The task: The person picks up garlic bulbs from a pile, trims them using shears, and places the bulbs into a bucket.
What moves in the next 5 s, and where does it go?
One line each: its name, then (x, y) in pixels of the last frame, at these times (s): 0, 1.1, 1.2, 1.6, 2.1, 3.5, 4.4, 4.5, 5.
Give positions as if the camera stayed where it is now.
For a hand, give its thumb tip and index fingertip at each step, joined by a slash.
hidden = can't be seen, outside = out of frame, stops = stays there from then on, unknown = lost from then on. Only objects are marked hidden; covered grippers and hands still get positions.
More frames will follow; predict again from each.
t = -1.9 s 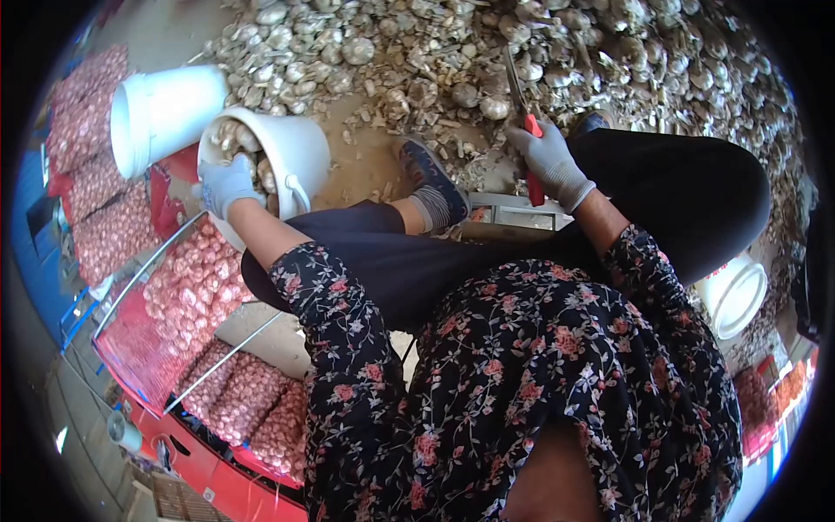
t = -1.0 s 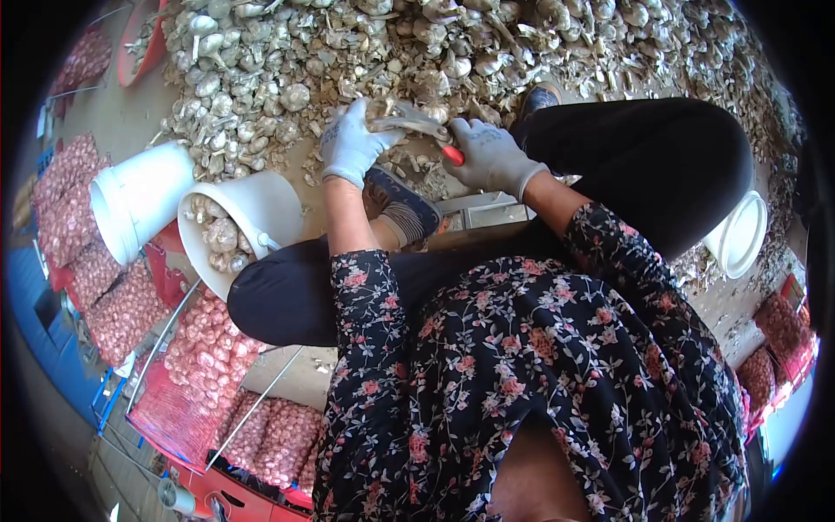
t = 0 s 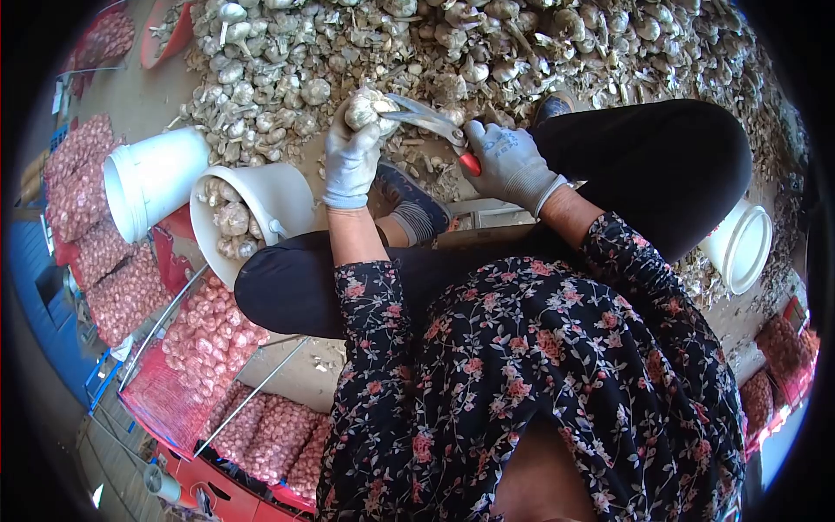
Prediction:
red-handled shears: (455, 137) (453, 144) (463, 131) (469, 134) (459, 141) (462, 126) (481, 129) (475, 124) (475, 145)
garlic bulb: (370, 112) (324, 149) (231, 224) hidden hidden hidden hidden hidden hidden
ragged garlic bulb: hidden hidden (355, 133) (355, 133) (350, 114) (394, 108) (302, 142) (220, 211) hidden
left hand: (373, 127)/(367, 92) (328, 145)/(329, 137) (260, 188)/(254, 193) (351, 134)/(324, 129) (352, 120)/(355, 97) (414, 123)/(394, 87) (322, 142)/(290, 140) (245, 196)/(222, 202) (292, 121)/(286, 120)
right hand: (467, 159)/(478, 139) (456, 158)/(468, 145) (458, 150)/(475, 142) (465, 156)/(485, 151) (469, 162)/(482, 148) (474, 149)/(486, 132) (472, 144)/(488, 141) (469, 146)/(486, 143) (474, 164)/(492, 156)

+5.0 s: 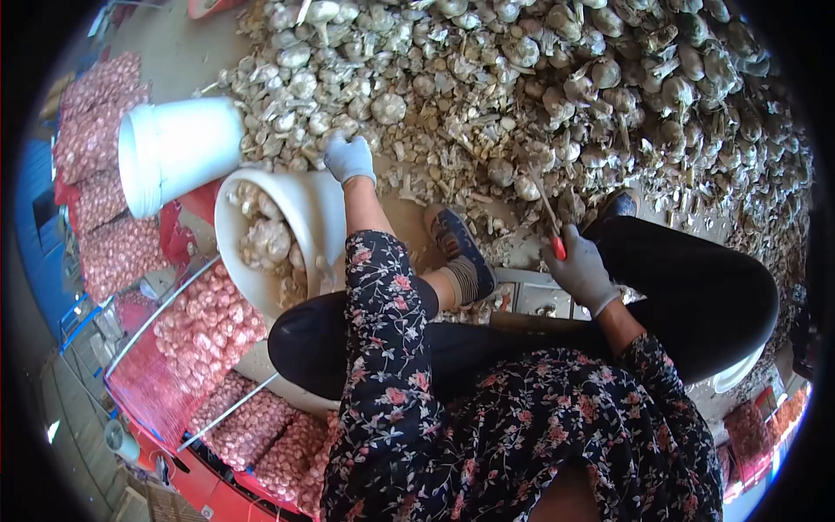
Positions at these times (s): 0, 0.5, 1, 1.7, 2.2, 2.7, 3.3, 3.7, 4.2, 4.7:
red-handled shears: (553, 228) (546, 230) (533, 233) (556, 215) (532, 221) (520, 224) (580, 205) (567, 223) (554, 219) (547, 225)
garlic bulb: (344, 128) (407, 106) (479, 159) (491, 181) (478, 194) (467, 210) (278, 237) hidden hidden hidden
grayish garlic bulb: (500, 171) (500, 171) (500, 171) (500, 171) (500, 171) (500, 171) (500, 171) (494, 165) (513, 190) (521, 199)
left hand: (359, 135)/(351, 130) (420, 111)/(410, 97) (496, 188)/(460, 126) (511, 205)/(479, 156) (496, 215)/(471, 169) (485, 232)/(459, 186) (392, 167)/(388, 163) (502, 173)/(478, 147) (506, 200)/(495, 157) (513, 208)/(499, 164)
right hand: (549, 248)/(564, 242) (544, 248)/(557, 239) (519, 264)/(517, 249) (559, 240)/(578, 220) (538, 240)/(552, 227) (524, 242)/(538, 224) (558, 223)/(560, 225) (559, 239)/(568, 237) (555, 238)/(574, 221) (550, 246)/(564, 235)

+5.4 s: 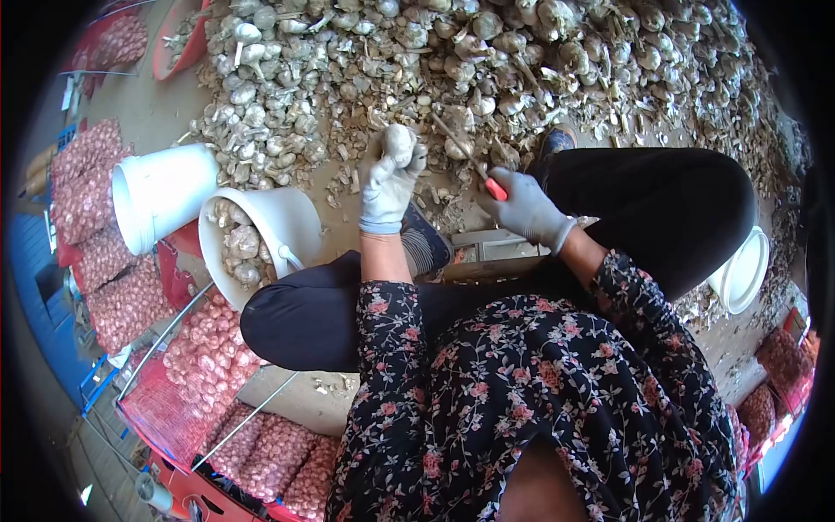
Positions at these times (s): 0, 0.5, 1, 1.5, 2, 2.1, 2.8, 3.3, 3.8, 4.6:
red-handled shears: (480, 171) (466, 181) (459, 186) (444, 183) (510, 132) (528, 140) (477, 162) (484, 174) (470, 162) (468, 173)
grayish garlic bulb: (397, 144) (392, 144) (365, 156) (364, 171) hidden hidden hidden hidden hidden hidden
garlic bulb: (457, 146) (457, 146) (457, 146) (457, 146) (457, 146) (457, 146) (433, 138) (400, 120) (412, 124) (408, 138)
left hand: (396, 152)/(401, 135) (366, 144)/(388, 127) (370, 160)/(369, 136) (389, 169)/(392, 149) (288, 210)/(268, 214) (382, 153)/(362, 143) (450, 152)/(422, 118) (390, 131)/(390, 100) (402, 144)/(402, 109) (411, 157)/(400, 124)
right hand: (476, 195)/(489, 182) (468, 205)/(480, 187) (463, 205)/(472, 179) (449, 205)/(456, 180) (487, 155)/(492, 162) (500, 157)/(504, 160) (480, 181)/(495, 168) (482, 199)/(497, 181) (471, 184)/(488, 160) (475, 197)/(487, 176)

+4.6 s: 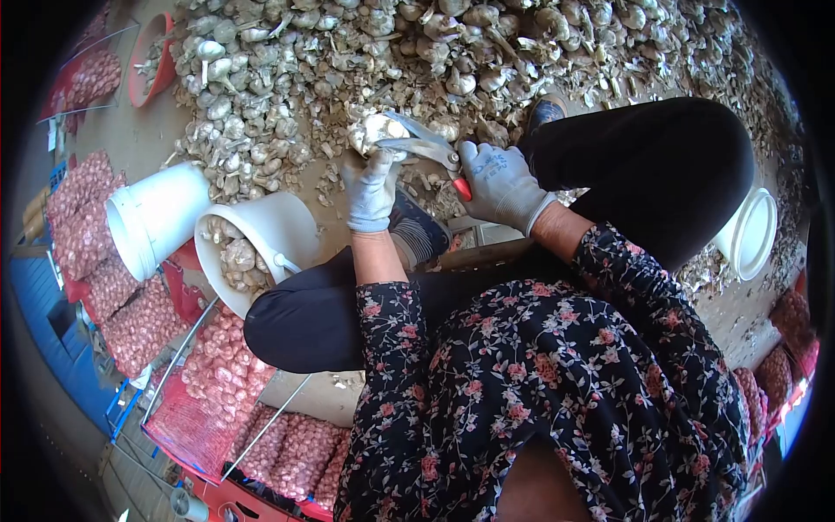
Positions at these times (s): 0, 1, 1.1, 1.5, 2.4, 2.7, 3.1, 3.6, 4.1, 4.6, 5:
red-handled shears: (451, 159) (444, 125) (435, 121) (380, 171) (494, 135) (468, 149) (459, 158) (463, 150) (451, 170) (449, 150) (501, 134)
garlic bulb: (378, 133) (424, 156) (420, 155) (353, 212) hidden hidden hidden hidden hidden hidden hidden
garlic bulb: (444, 128) hidden hidden hidden (417, 126) (397, 132) (391, 143) (398, 137) (370, 145) (297, 201) hidden
left hand: (385, 152)/(372, 118) (371, 126)/(376, 131) (382, 142)/(371, 139) (334, 218)/(334, 203) (439, 132)/(415, 114) (418, 148)/(388, 113) (413, 157)/(385, 125) (419, 148)/(384, 118) (371, 150)/(360, 124) (289, 193)/(282, 183) (285, 187)/(281, 186)
right hand: (461, 183)/(472, 160) (428, 146)/(419, 152) (420, 145)/(408, 149) (376, 201)/(391, 200) (493, 154)/(509, 149) (476, 171)/(488, 149) (468, 179)/(480, 158) (472, 173)/(487, 160) (446, 202)/(461, 180) (439, 175)/(450, 186) (477, 153)/(476, 166)

